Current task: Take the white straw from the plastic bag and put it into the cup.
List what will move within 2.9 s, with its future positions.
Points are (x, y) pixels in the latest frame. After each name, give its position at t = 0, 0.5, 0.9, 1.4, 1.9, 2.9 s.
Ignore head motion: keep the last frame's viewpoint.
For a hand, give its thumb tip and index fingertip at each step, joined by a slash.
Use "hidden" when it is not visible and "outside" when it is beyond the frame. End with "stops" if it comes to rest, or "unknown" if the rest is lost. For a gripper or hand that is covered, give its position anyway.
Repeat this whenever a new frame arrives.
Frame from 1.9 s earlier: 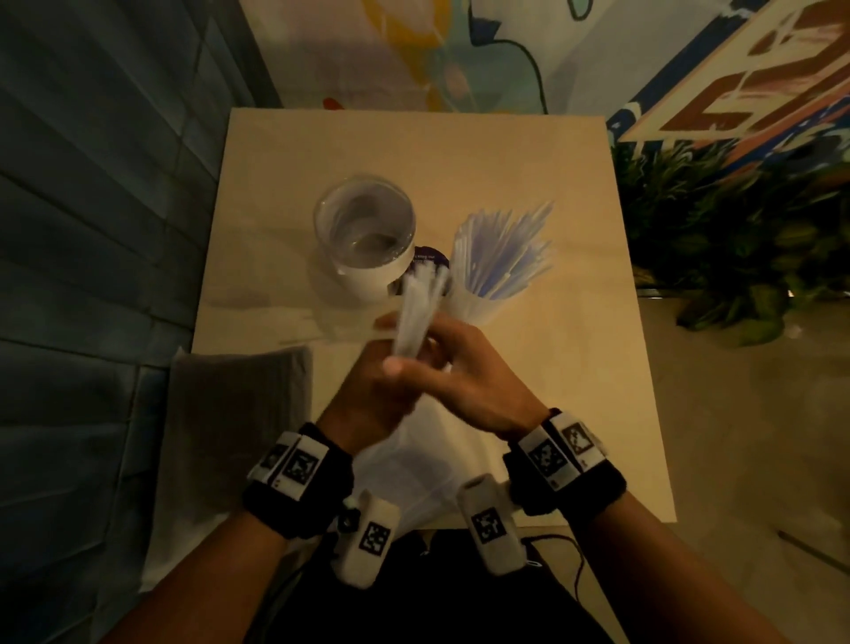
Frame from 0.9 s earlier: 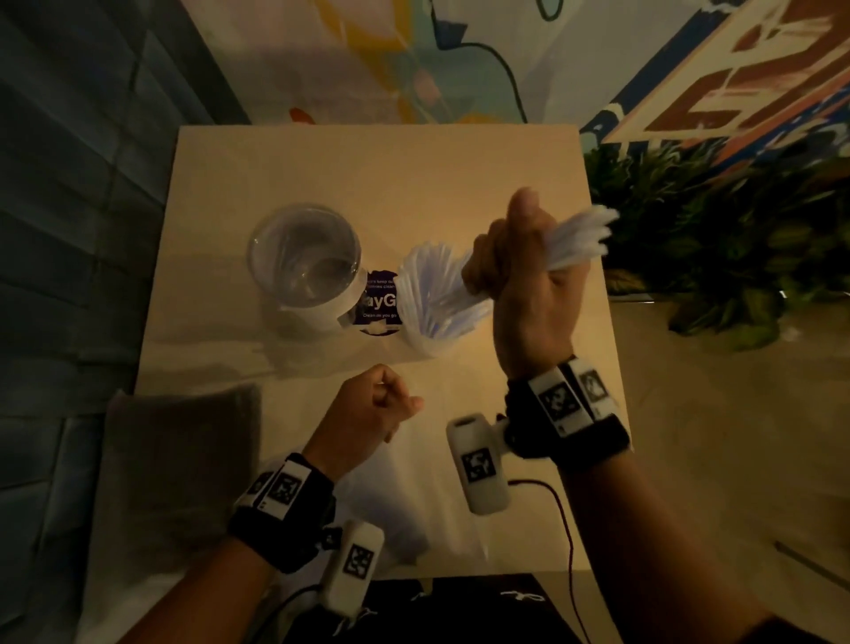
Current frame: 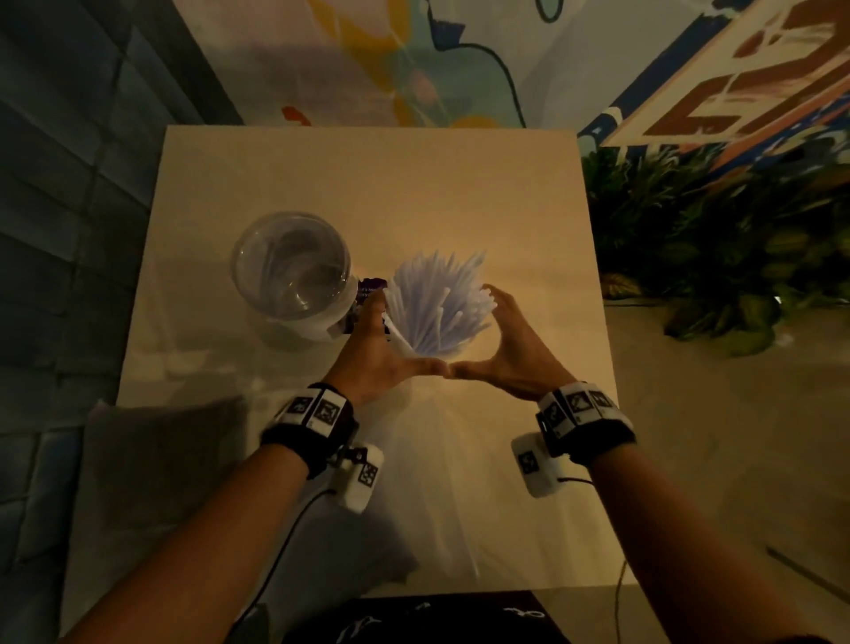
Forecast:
clear plastic bag of straws: (392, 505) (392, 505) (392, 505) (392, 505) (392, 505) (383, 484)
left hand: (452, 368)/(404, 285) (451, 321)/(428, 267) (452, 321)/(430, 265) (437, 315)/(404, 254) (333, 498)/(314, 433) (362, 489)/(370, 442)
right hand: (443, 368)/(473, 285) (421, 320)/(431, 279) (421, 325)/(428, 285) (430, 321)/(459, 253) (481, 434)/(474, 440) (438, 462)/(441, 444)

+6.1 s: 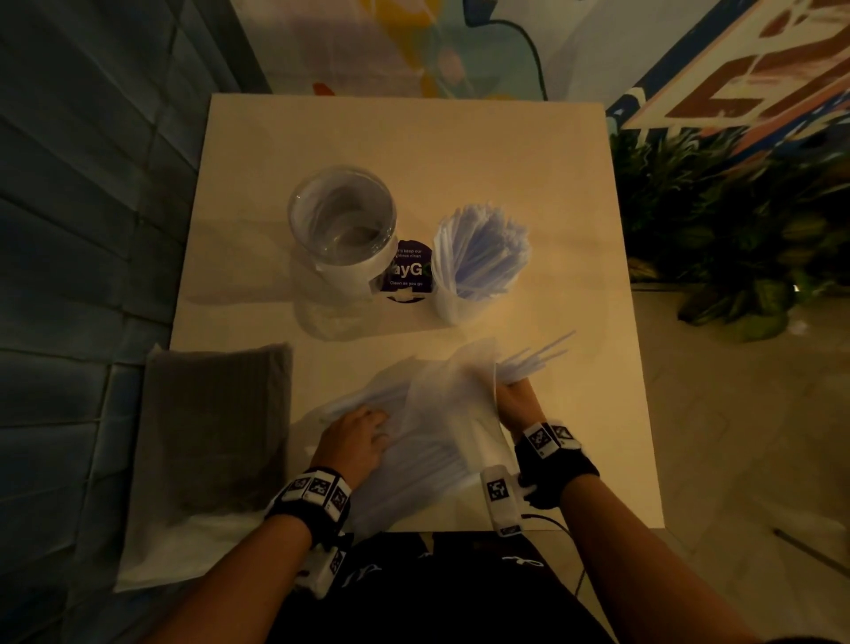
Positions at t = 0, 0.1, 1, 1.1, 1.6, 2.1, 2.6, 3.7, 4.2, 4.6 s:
clear plastic bag of straws: (418, 436) (419, 436) (420, 441) (437, 435) stops
bunch of white straws: (511, 370) (522, 368) (650, 303) (622, 308) (425, 378) (649, 382) (588, 391) (536, 236) hidden hidden
left hand: (385, 429)/(388, 415) (385, 430)/(388, 416) (392, 425)/(401, 411) (405, 393)/(409, 398) (391, 376)/(427, 379) (402, 402)/(413, 421) (413, 393)/(424, 412) (408, 365)/(424, 388) (409, 353)/(405, 372) (481, 305)/(437, 249)
right hand: (482, 369)/(476, 370) (492, 360)/(483, 364) (627, 247)/(612, 293) (587, 255)/(576, 302) (378, 358)/(399, 385) (614, 360)/(621, 378) (567, 394)/(580, 403) (506, 196)/(501, 226) (521, 189)/(537, 186) (479, 308)/(515, 248)

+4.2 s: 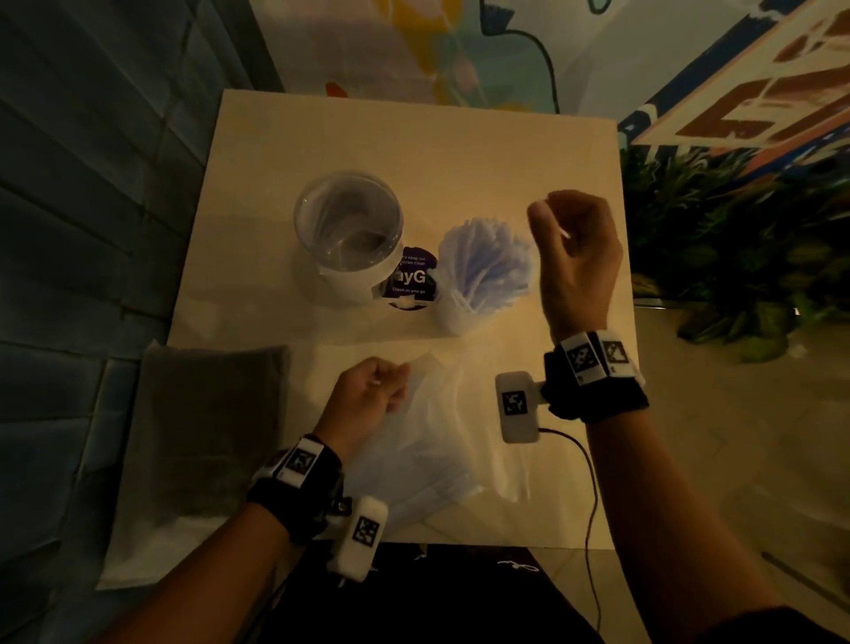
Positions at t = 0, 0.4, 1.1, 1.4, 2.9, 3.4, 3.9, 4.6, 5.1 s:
bunch of white straws: hidden hidden hidden hidden (504, 397) (488, 390) (498, 389) (553, 370) (634, 341)
left hand: (408, 365)/(403, 384) (484, 320)/(441, 260) (482, 263)/(462, 231) (476, 254)/(457, 232) (397, 430)/(393, 417) (393, 432)/(382, 408) (391, 430)/(377, 405) (390, 425)/(382, 420) (387, 421)/(379, 383)
right hand: (530, 209)/(547, 206) (481, 324)/(520, 263) (470, 276)/(488, 237) (478, 262)/(509, 225) (477, 396)/(479, 385) (446, 431)/(442, 425) (472, 381)/(462, 397) (567, 324)/(556, 368) (657, 292)/(633, 333)

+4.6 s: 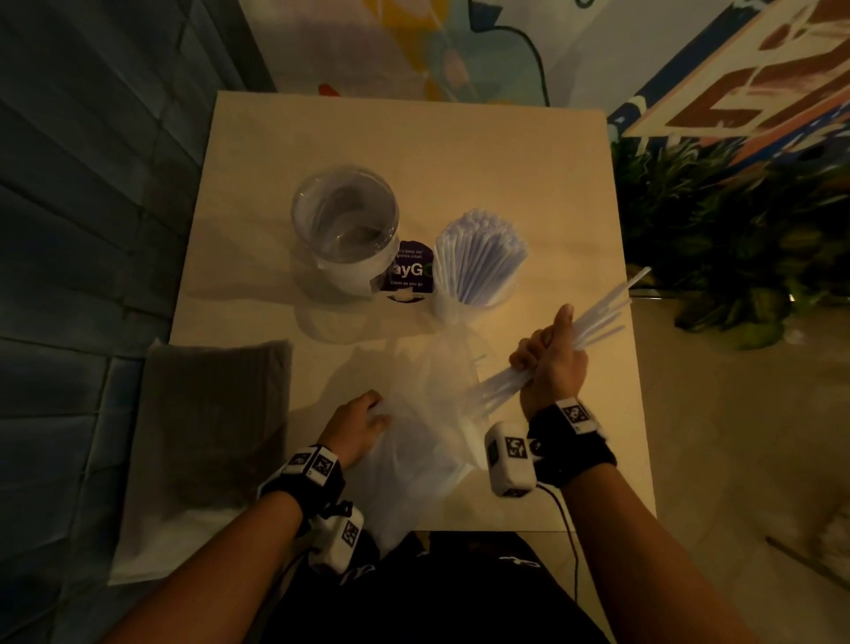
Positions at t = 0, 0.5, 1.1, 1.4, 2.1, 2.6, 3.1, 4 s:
bunch of white straws: (551, 352) (629, 318) (511, 299) (466, 332) (495, 229) hidden hidden hidden
left hand: (392, 414)/(384, 411) (389, 410)/(381, 373) (403, 352)/(438, 355) (421, 363)/(447, 376) (386, 424)/(378, 407) (398, 417)/(380, 393) (415, 418)/(421, 410) (405, 415)/(408, 412)
right hand: (563, 307)/(554, 350) (650, 270)/(627, 311) (465, 274)/(468, 307) (442, 281)/(449, 298) (488, 182)/(494, 199) (513, 369)/(509, 386) (442, 409)/(455, 408) (494, 355)/(490, 375)

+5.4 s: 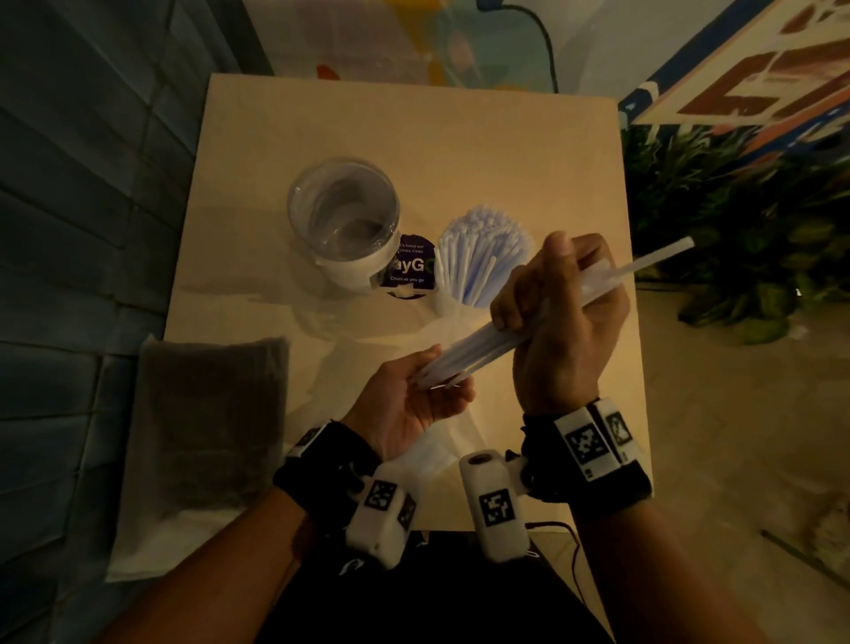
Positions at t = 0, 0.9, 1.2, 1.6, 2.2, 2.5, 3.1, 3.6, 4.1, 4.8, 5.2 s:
clear plastic bag of straws: (432, 445) (432, 445) (432, 445) (432, 445) (423, 416) (427, 426) (432, 426) (430, 420) (426, 424) (418, 449) (418, 449)
bunch of white straws: (538, 319) (478, 340) (579, 238) hidden hidden hidden hidden hidden hidden hidden hidden
bunch of white straws: hidden hidden hidden hidden hidden hidden (504, 372) (500, 367) (513, 361) (567, 304) (417, 324)
left hand: (437, 349)/(463, 361) (432, 359)/(454, 368) (409, 350)/(423, 366) (366, 384)/(363, 384) (381, 397)/(379, 385) (396, 410)/(413, 394) (401, 405)/(422, 390) (395, 395)/(411, 380) (397, 397)/(405, 387) (435, 398)/(422, 328) unknown
right hand: (549, 236)/(547, 274) (443, 295)/(450, 337) (570, 176)/(564, 221) (487, 195)/(498, 214) (480, 402)/(470, 412) (445, 409)/(449, 410) (476, 364)/(471, 381) (509, 328)/(488, 360) (561, 295)/(535, 323) (592, 203)/(566, 270) (391, 321)/(395, 322)

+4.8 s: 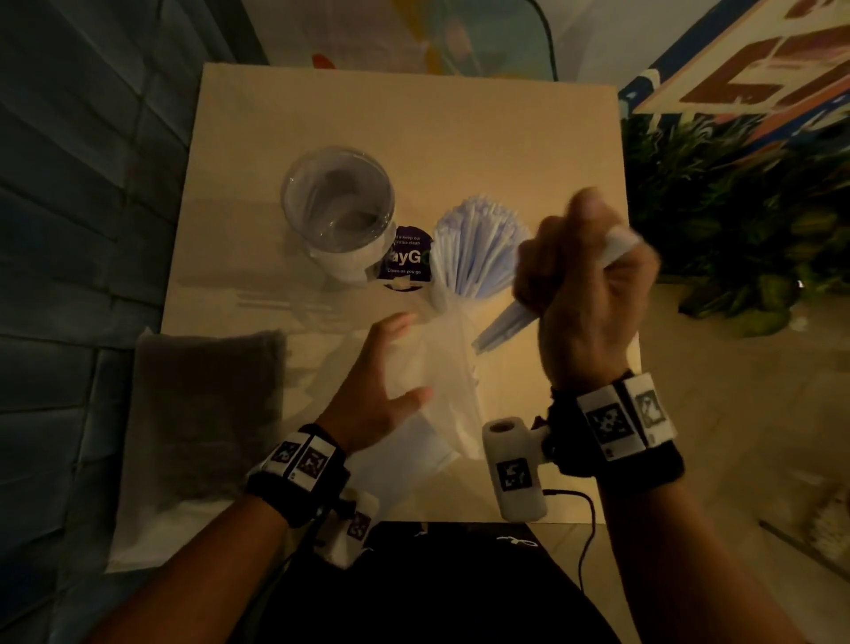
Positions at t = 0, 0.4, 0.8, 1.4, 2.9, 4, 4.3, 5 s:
bunch of white straws: (558, 292) (409, 314) (332, 311) (458, 358) hidden hidden hidden hidden
right hand: (583, 189)/(557, 257) (382, 311)/(387, 312) (472, 320)/(419, 344) (418, 364)/(412, 335) (481, 292)/(513, 226) (537, 310)/(548, 301) (474, 403)/(474, 426) (445, 408)/(443, 401)

